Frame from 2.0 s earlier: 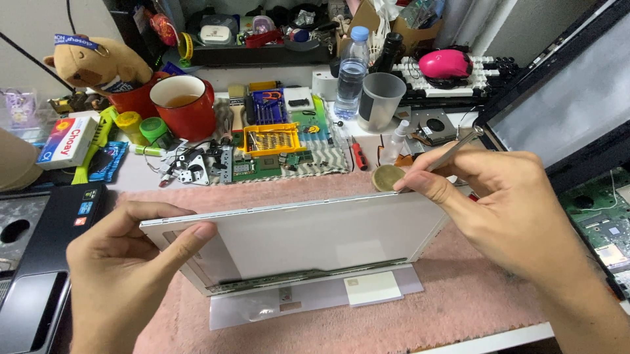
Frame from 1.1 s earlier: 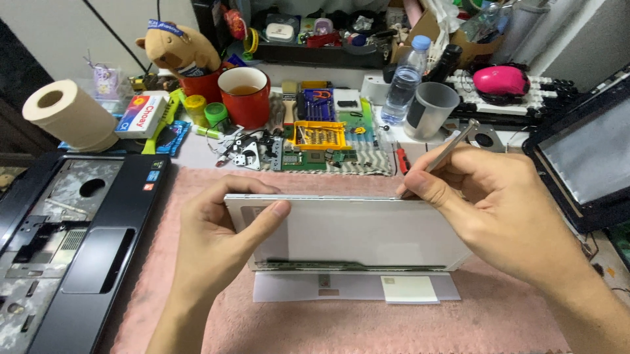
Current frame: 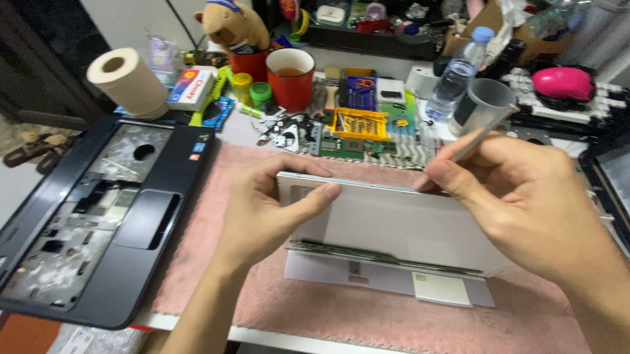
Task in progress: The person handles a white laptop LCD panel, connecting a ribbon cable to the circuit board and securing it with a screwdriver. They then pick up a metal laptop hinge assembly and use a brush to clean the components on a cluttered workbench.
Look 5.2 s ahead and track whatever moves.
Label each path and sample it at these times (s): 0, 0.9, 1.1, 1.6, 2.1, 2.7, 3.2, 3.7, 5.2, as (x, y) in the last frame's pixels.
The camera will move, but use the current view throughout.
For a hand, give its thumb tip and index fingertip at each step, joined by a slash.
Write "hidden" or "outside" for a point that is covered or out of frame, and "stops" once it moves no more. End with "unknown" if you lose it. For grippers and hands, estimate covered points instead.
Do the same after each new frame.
white laptop LCD panel: (389, 228) (363, 223) (358, 223) (344, 219) (337, 215) (335, 203) (345, 202) (357, 217) (333, 218)
thin silver screwdriver: (471, 146) (419, 136) (407, 132) (331, 113) (331, 117) (336, 125) (326, 123) hidden (327, 103)
left hand: (333, 187)/(325, 179) (333, 184)/(325, 177) (329, 182)/(324, 175) (289, 174)/(294, 162) (288, 176)/(295, 165) (293, 174)/(298, 166) (242, 98)/(300, 115) (323, 88)/(344, 106) (282, 210)/(273, 203)
right hand: (435, 168)/(426, 182) (384, 158)/(383, 172) (377, 153)/(380, 171) (309, 139)/(309, 153) (306, 145)/(307, 155) (301, 148)/(305, 152) (301, 146)/(300, 152) (311, 147)/(325, 166) (301, 119)/(305, 131)

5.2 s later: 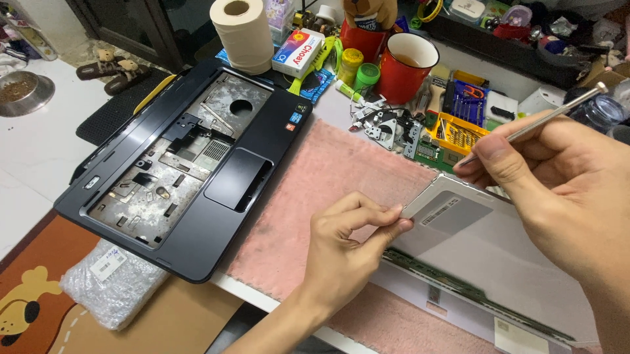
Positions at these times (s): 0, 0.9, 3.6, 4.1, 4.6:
white laptop LCD panel: (482, 256) (517, 277) (511, 292) (523, 289) (496, 276)
thin silver screwdriver: (532, 125) outside hidden hidden hidden
left hand: (408, 223)/(406, 215) (384, 234)/(379, 223) (372, 242)/(383, 244) (390, 254)/(394, 232) (383, 241)/(392, 227)
right hand: (485, 135)/(475, 147) outside unknown

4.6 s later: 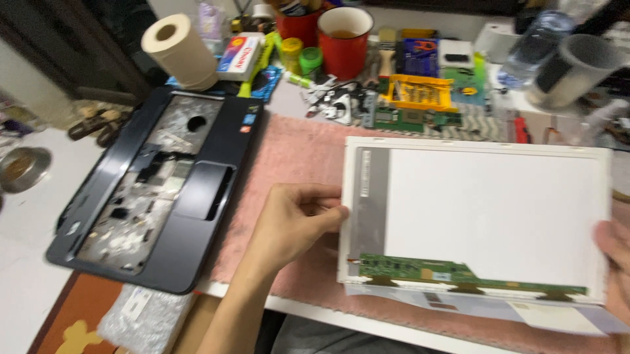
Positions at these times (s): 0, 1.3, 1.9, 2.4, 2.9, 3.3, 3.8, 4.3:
white laptop LCD panel: (474, 218) (453, 218) (463, 216) (453, 207) (482, 185) (491, 193) (522, 228) (467, 246)
left hand: (345, 211)/(354, 197) (332, 188)/(337, 170) (365, 243)/(335, 165) (353, 225)/(324, 152) (337, 186)/(372, 172) (378, 208)/(388, 207) unknown
right hand: (598, 230)/(562, 223) (588, 234)/(562, 206) (626, 300)/(569, 191) (572, 266)/(577, 190) (607, 255)/(600, 188) (618, 258)/(603, 192) outside (562, 193)/(544, 184)

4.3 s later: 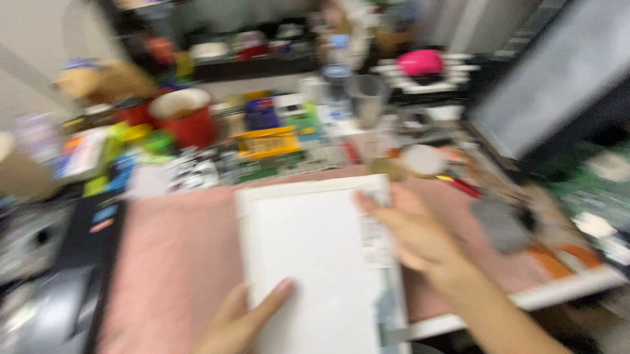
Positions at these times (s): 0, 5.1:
white laptop LCD panel: (320, 265) (44, 310)
left hand: (287, 283)/(289, 281) (281, 268)/(277, 268)
right hand: (361, 200)/(354, 196) (549, 87)/(551, 84)

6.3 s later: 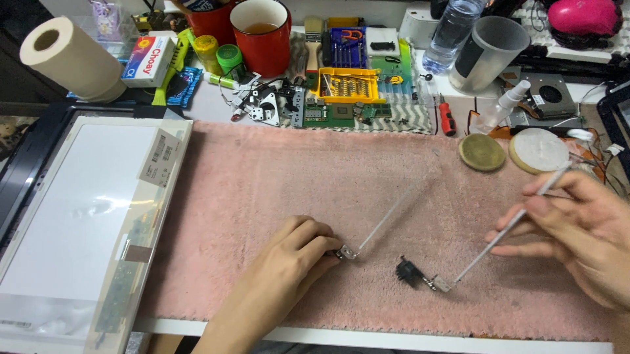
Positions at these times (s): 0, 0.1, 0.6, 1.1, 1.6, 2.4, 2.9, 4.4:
metal laptop hinge with long bracket: (384, 218) (390, 215) (398, 209) (411, 219) (406, 248) (421, 293) (417, 301) (408, 292)
metal laptop hinge with long bracket: (507, 228) (524, 227) (460, 224) (435, 233) (431, 224) (407, 194) (404, 202) (403, 202)
left hand: (342, 261)/(341, 249) (342, 257)/(344, 240) (328, 254)/(322, 223) (328, 241)/(328, 212) (326, 241)/(331, 206) (336, 278)/(331, 218) (340, 273)/(339, 240) (297, 298)/(281, 217)
right hand: (535, 206)/(525, 195) (552, 209)/(544, 200) (481, 234)/(473, 226) (459, 230)/(442, 236) (453, 215)/(431, 221) (425, 188)/(409, 195) (485, 184)/(484, 176) (349, 262)/(328, 240)

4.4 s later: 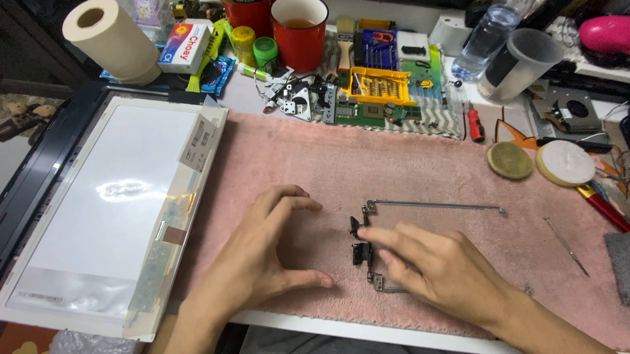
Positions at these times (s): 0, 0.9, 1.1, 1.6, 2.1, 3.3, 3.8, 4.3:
metal laptop hinge with long bracket: (433, 205) (433, 205) (433, 205) (433, 205) (433, 205) (433, 205) (433, 205) (481, 207)
small clear spray bottle: hidden (455, 221) (478, 242) (541, 298) (570, 305) (524, 109) stops
brush with red and gold handle: (605, 208) (605, 208) (605, 208) (605, 208) (605, 208) (613, 201) outside (394, 189)
left hand: (333, 290)/(320, 210) (355, 285)/(344, 220) (355, 283)/(345, 219) (342, 283)/(341, 214) (352, 284)/(351, 213) (304, 221)/(319, 214) (356, 277)/(357, 213) (352, 237)/(353, 217)
right hand: (383, 259)/(362, 235) (442, 226)/(427, 201) (420, 287)/(400, 269) (540, 299)/(526, 268) (567, 303)/(550, 273) (617, 203)/(619, 196) outside (373, 210)/(377, 202)

